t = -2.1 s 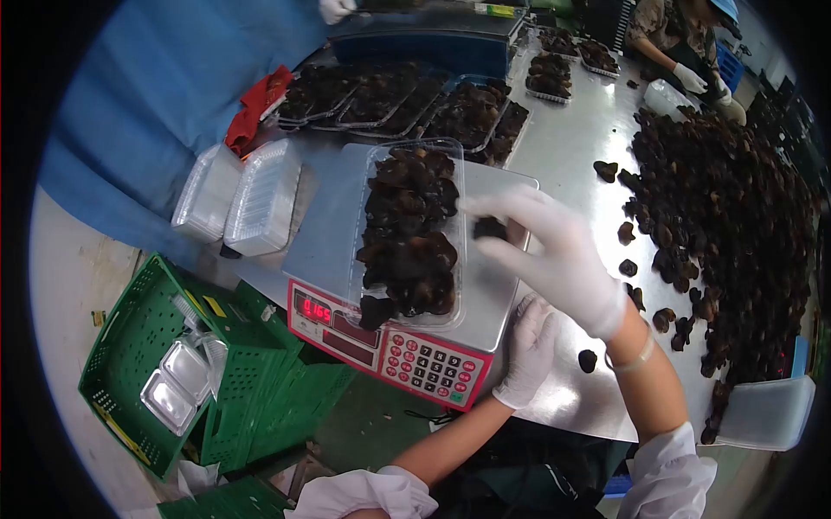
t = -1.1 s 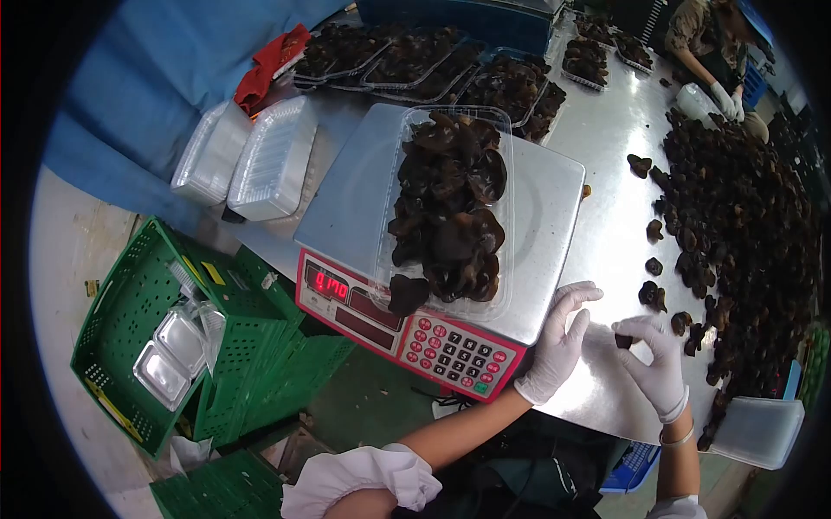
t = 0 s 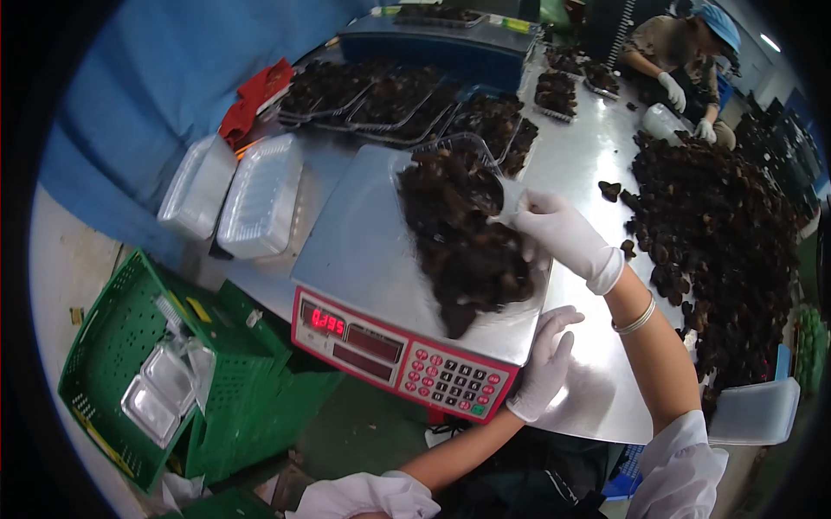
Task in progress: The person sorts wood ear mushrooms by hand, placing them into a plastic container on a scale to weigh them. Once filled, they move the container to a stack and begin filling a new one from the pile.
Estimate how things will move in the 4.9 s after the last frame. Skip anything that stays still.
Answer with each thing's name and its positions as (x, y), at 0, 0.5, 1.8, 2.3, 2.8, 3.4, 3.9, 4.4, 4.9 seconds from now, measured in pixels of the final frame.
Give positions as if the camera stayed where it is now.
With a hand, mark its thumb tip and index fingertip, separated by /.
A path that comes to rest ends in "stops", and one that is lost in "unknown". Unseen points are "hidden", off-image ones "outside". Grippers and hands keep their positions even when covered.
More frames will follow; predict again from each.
clear plastic tray filled with mushrooms: (465, 236) (531, 168) (471, 118) stops
empty clear plastic tray: (261, 195) (261, 195) (261, 195) (266, 194) (264, 188) (401, 194) (427, 230) stops
small brown mushroom piece: hidden hidden (561, 253) (666, 321) (686, 436) hidden hidden hidden hidden
left hand: (571, 336)/(578, 322) (571, 340)/(584, 325) (235, 219)/(239, 209) (270, 197)/(262, 202) (261, 189)/(260, 203) (377, 239)/(365, 239) (609, 383)/(635, 364) (656, 335)/(653, 300) (642, 311)/(640, 284)
right hand: (508, 217)/(518, 228) (578, 161)/(576, 166) (566, 258)/(561, 234) (699, 315)/(680, 297) (705, 433)/(701, 418) (691, 425)/(707, 405) (704, 388)/(718, 369) (693, 308)/(701, 285) (630, 373)/(644, 336)

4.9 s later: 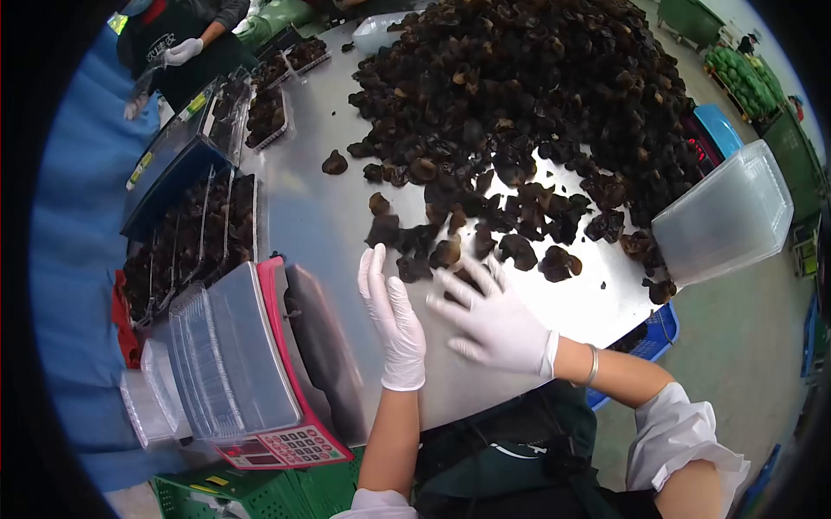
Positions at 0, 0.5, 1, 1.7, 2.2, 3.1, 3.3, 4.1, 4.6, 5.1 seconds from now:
light brown mushroom piece: (445, 253) (445, 253) (445, 253) (440, 280) (664, 321) hidden hidden hidden hidden hidden
brown lobed mushroom piece: hidden hidden (452, 261) (452, 261) (452, 261) (444, 261) (468, 288) (517, 276) (548, 268) (487, 343)
dark curled mushroom piece: hidden (470, 321) (449, 374) stops
left hand: (393, 278)/(380, 248) (398, 286)/(392, 259) (387, 338)/(399, 319) (404, 338)/(414, 311) (418, 337)/(420, 296) (382, 330)/(385, 304) (378, 331)/(382, 304) (408, 325)/(396, 302) (405, 321)/(398, 302) (417, 327)/(407, 300)
right hand: (456, 334)/(437, 288) (481, 334)/(478, 286) (471, 226)/(448, 208) (471, 314)/(446, 290) (677, 328)/(685, 307) (441, 275)/(446, 253) (462, 299)/(464, 285) (474, 305)/(453, 272) (545, 287)/(537, 255) (507, 287)/(488, 270)

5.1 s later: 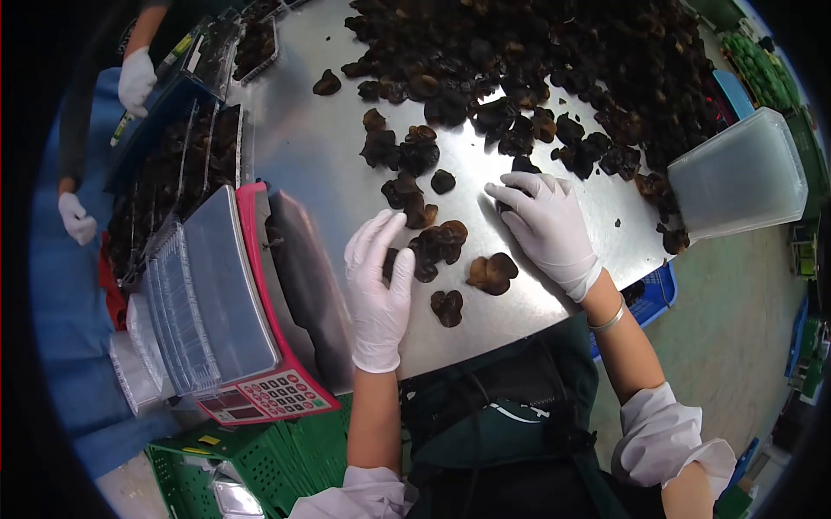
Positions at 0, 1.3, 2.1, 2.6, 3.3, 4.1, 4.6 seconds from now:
dark brown mushroom piece: hidden hidden (395, 152) (477, 144) (654, 200) hidden hidden
left hand: (413, 250)/(402, 220) (353, 237)/(348, 214) (342, 236)/(324, 209) (355, 237)/(335, 208) (381, 233)/(358, 196) (366, 225)/(355, 201) (356, 224)/(346, 200)
right hand: (516, 211)/(496, 189) (468, 182)/(463, 175) (387, 157)/(378, 160) (497, 105)/(453, 130) (675, 195)/(665, 170) (531, 184)/(530, 170) (434, 275)/(422, 231)

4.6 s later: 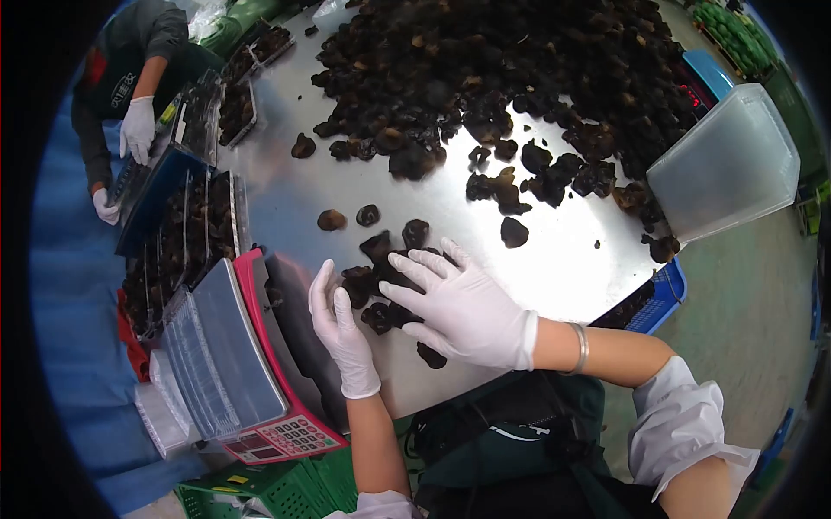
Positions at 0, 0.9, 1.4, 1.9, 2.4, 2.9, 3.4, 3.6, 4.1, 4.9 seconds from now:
dark brown mushroom piece: (496, 189) (501, 198) (562, 187) hidden hidden hidden hidden hidden hidden hidden
large black mushroom piece: (551, 182) (551, 182) (551, 182) (551, 182) (551, 182) (543, 189) (594, 191) (593, 211) hidden hidden
handful of mushroom scraps: hidden hidden hidden hidden hidden hidden hidden hidden (593, 193) (668, 264)
left hand: (339, 286)/(329, 263) (343, 287)/(332, 265) (347, 285)/(337, 263) (350, 290)/(339, 265) (352, 288)/(342, 265) stops
right hand: (410, 326)/(395, 288) (495, 212)/(480, 181) (566, 212)/(547, 158) (533, 266)/(541, 257) (601, 215)/(604, 183) (578, 208)/(578, 184) (610, 182)/(595, 169) (617, 208)/(587, 188) (588, 203)/(588, 181) (666, 271)/(670, 258)

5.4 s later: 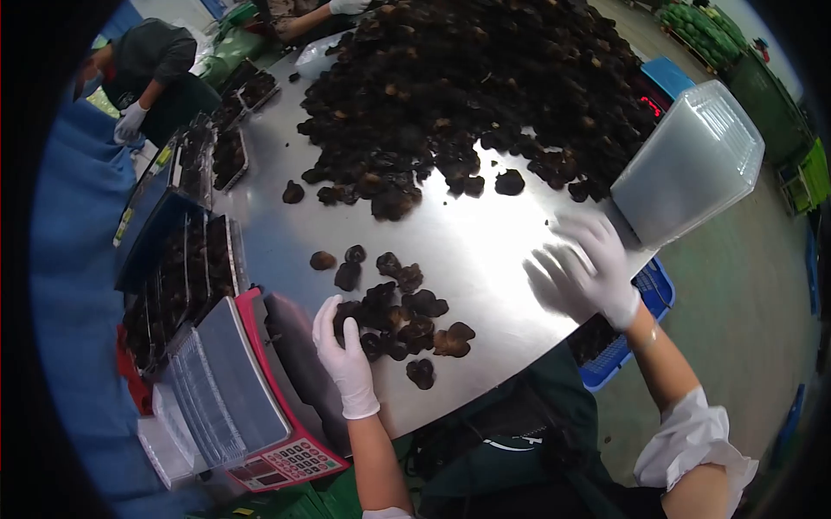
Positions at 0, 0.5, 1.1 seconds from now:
right hand: (564, 255)/(559, 231) (407, 157)/(402, 131) (404, 271)/(384, 252)

